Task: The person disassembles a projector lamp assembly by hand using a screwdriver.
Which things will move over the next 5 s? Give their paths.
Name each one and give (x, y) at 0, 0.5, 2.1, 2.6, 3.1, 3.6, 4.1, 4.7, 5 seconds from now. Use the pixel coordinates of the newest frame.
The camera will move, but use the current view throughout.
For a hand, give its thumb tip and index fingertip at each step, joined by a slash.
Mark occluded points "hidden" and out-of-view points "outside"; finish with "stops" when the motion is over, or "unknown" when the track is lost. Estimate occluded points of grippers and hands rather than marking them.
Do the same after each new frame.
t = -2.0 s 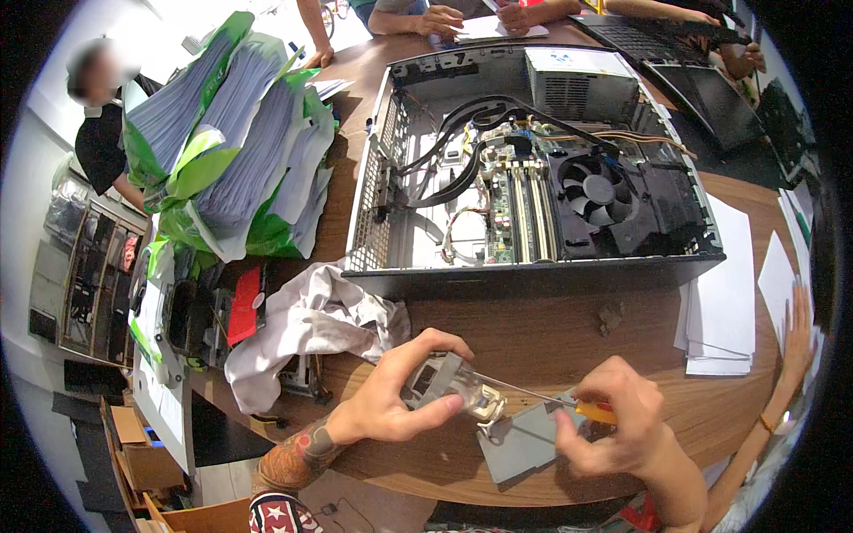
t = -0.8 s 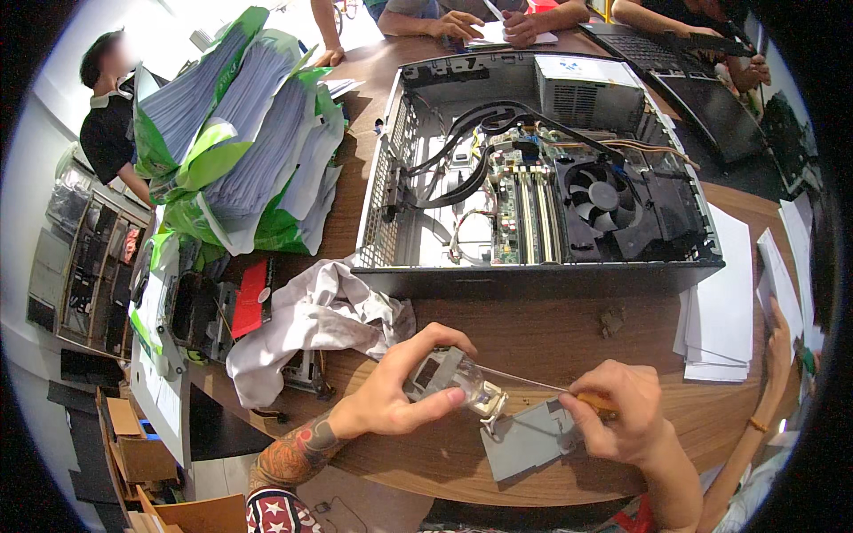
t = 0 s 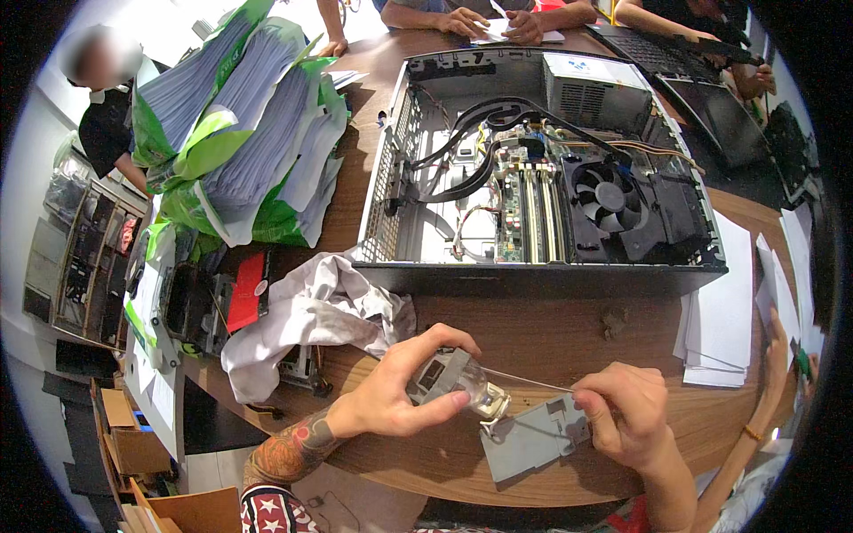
right hand: (569, 402)/(584, 390) (568, 403)/(583, 390) (566, 398)/(579, 376) (560, 408)/(572, 373) (560, 419)/(570, 379) (559, 412)/(576, 393) (572, 394)/(578, 378) (567, 403)/(578, 374) (563, 404)/(568, 382)

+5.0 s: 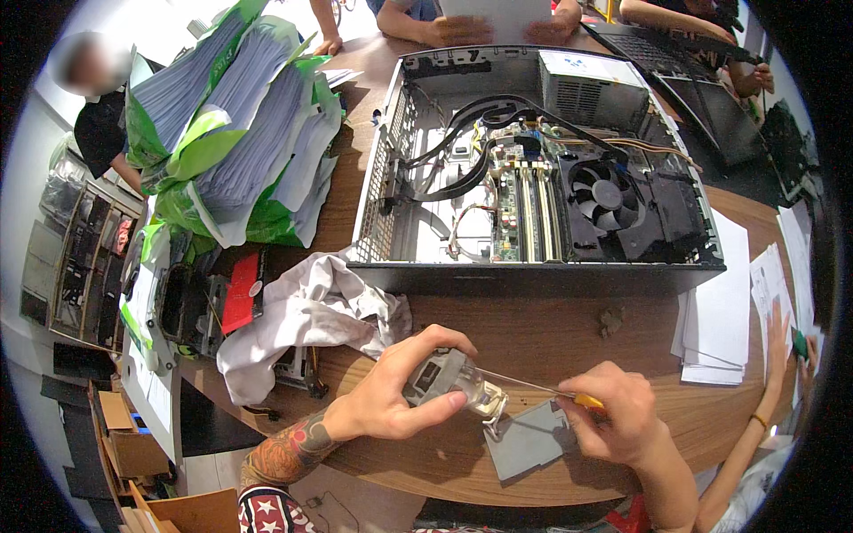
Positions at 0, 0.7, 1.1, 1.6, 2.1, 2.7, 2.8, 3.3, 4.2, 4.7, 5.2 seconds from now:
projector lamp assembly with wired gray plate: (454, 384) (457, 387) (459, 386) (466, 398) (462, 395) (461, 397) (462, 395) (452, 387) (462, 380) stops
screwdriver with yellow and red handle: (556, 393) (548, 403) (552, 400) (583, 401) (597, 384) (585, 380) (587, 381) (591, 380) (547, 429) stops
left hand: (457, 404)/(466, 350) (459, 405)/(468, 353) (464, 403)/(473, 355) (479, 419)/(486, 368) (475, 415)/(481, 367) (473, 418)/(480, 369) (474, 418)/(482, 369) (466, 406)/(471, 362) (470, 384)/(475, 355) stops
right hand: (560, 403)/(565, 381) (548, 416)/(553, 400) (555, 409)/(558, 400) (588, 407)/(594, 400) (603, 388)/(612, 390) (592, 386)/(605, 391) (592, 386)/(605, 391) (596, 386)/(606, 388) (554, 437)/(563, 436) stops

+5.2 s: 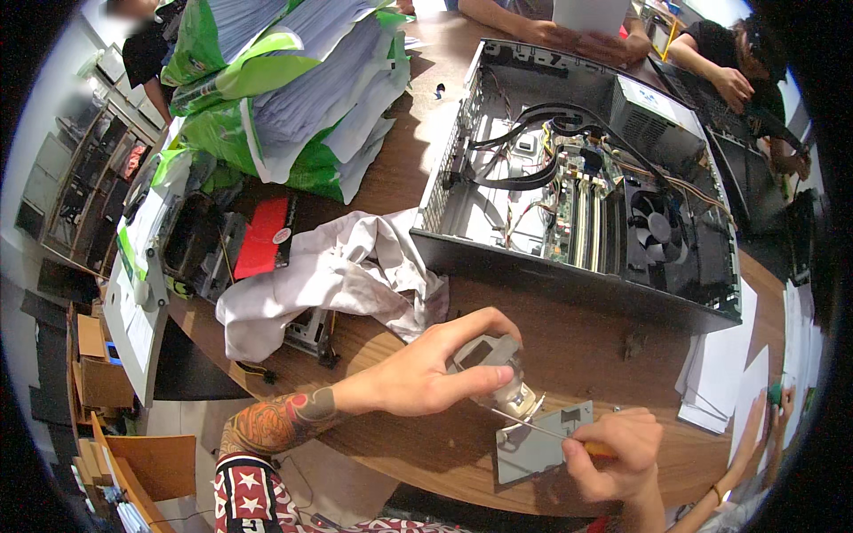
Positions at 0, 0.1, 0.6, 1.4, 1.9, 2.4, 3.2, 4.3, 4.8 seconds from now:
projector lamp assembly with wired gray plate: (497, 372) (495, 373) (496, 379) (495, 381) (496, 375) (498, 378) (497, 379) (491, 397) (478, 398)
screwdriver with yellow and red handle: (562, 438) (555, 441) (553, 438) (550, 437) (552, 434) (550, 434) (553, 437) (613, 404) (596, 413)
left hand: (506, 379)/(513, 349) (507, 377)/(511, 349) (503, 388)/(514, 358) (503, 390)/(513, 362) (504, 379)/(512, 356) (504, 379)/(516, 359) (505, 381)/(516, 361) (504, 412)/(512, 377) (506, 408)/(517, 379)
right hand: (568, 444)/(576, 443) (566, 446)/(573, 445) (562, 445)/(567, 441) (559, 443)/(567, 440) (563, 440)/(569, 435) (561, 440)/(567, 438) (566, 441)/(572, 437) (612, 412)/(621, 409) (600, 420)/(609, 418)

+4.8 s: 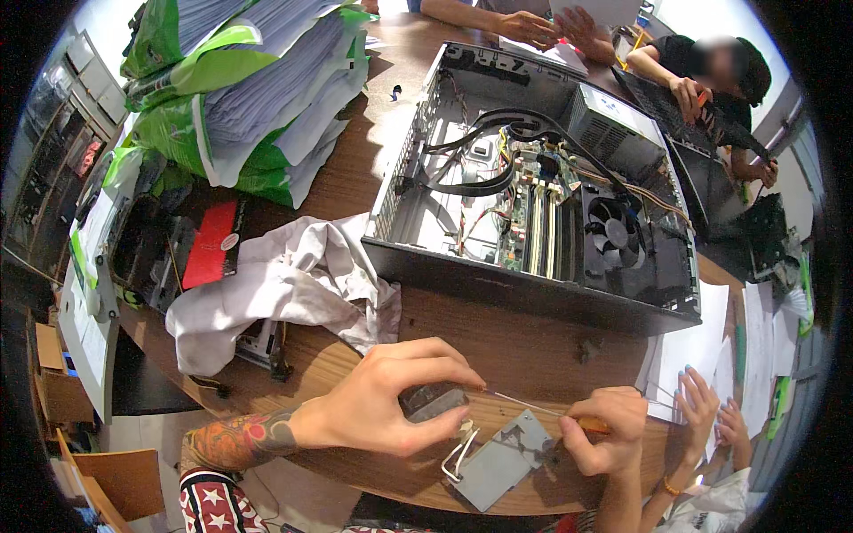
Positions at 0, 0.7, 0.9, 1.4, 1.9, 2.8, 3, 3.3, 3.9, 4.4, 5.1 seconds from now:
screwdriver with yellow and red handle: (557, 414) (547, 420) (545, 420) (543, 421) (556, 426) (565, 415) (586, 404) (594, 403) (574, 416) (550, 423) (536, 422)
right hand: (562, 421)/(571, 418) (554, 427)/(564, 422) (554, 427)/(564, 423) (554, 428)/(565, 425) (553, 443)/(563, 426) (565, 427)/(578, 410) (581, 421)/(599, 402) (588, 417)/(607, 397) (570, 430)/(582, 412) (549, 433)/(560, 423) (535, 429)/(547, 420)

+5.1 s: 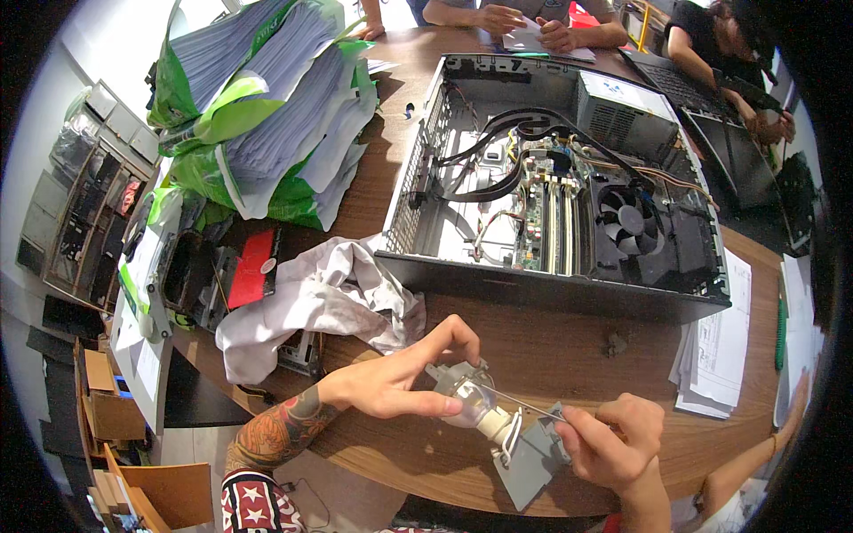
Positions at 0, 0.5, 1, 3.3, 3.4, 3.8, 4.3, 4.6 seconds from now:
projector lamp assembly with wired gray plate: (471, 401) (476, 400) (477, 400) (447, 432) (448, 432) (457, 422) (446, 427) (444, 432)
screwdriver with yellow and red handle: (558, 420) (559, 419) (559, 423) (565, 407) stops
left hand: (462, 412)/(472, 359) (466, 414)/(475, 359) (473, 411)/(475, 357) (443, 428)/(475, 396) (445, 426)/(475, 396) (457, 411)/(479, 390) (456, 425)/(478, 405) (454, 428)/(477, 409)
right hand: (559, 427)/(568, 418) (560, 427)/(568, 417) (562, 427)/(569, 417) (559, 420)/(567, 399) (560, 419)/(567, 398) (562, 417)/(570, 396) (564, 418)/(571, 397) (569, 413)/(572, 396)

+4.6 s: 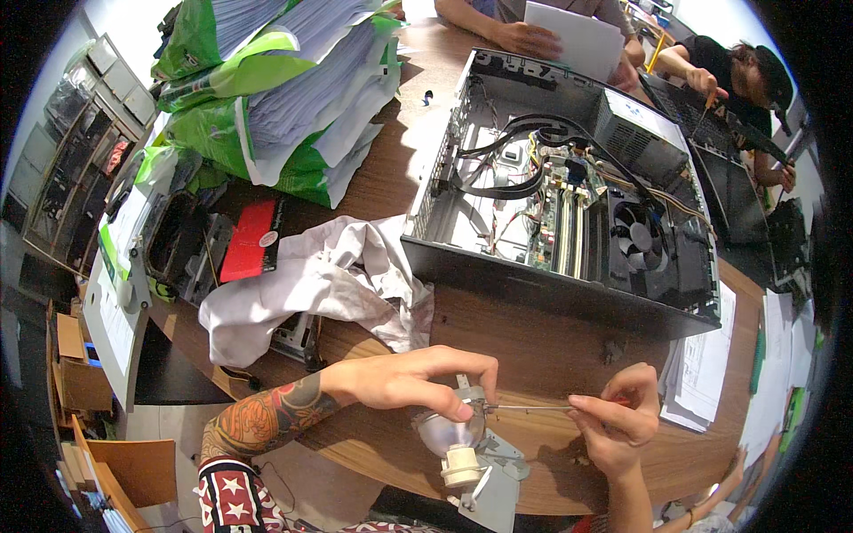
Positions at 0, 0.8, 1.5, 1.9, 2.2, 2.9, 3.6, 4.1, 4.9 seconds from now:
projector lamp assembly with wired gray plate: (450, 428) (442, 436) (453, 430) (458, 426) (465, 422) (474, 414) (478, 401) stops
screwdriver with yellow and red handle: (569, 408) (564, 417) (568, 416) (571, 415) (572, 416) (580, 409) (574, 421) stops
left hand: (466, 424)/(482, 406) (456, 432)/(473, 422) (474, 427)/(476, 407) (479, 422)/(478, 404) (485, 419)/(481, 398) (489, 410)/(486, 383) (487, 409)/(483, 367) stops
right hand: (567, 414)/(575, 397) (567, 426)/(569, 410) (573, 425)/(577, 412) (578, 424)/(580, 412) (579, 427)/(583, 412) (584, 419)/(589, 405) (580, 431)/(587, 417) stops

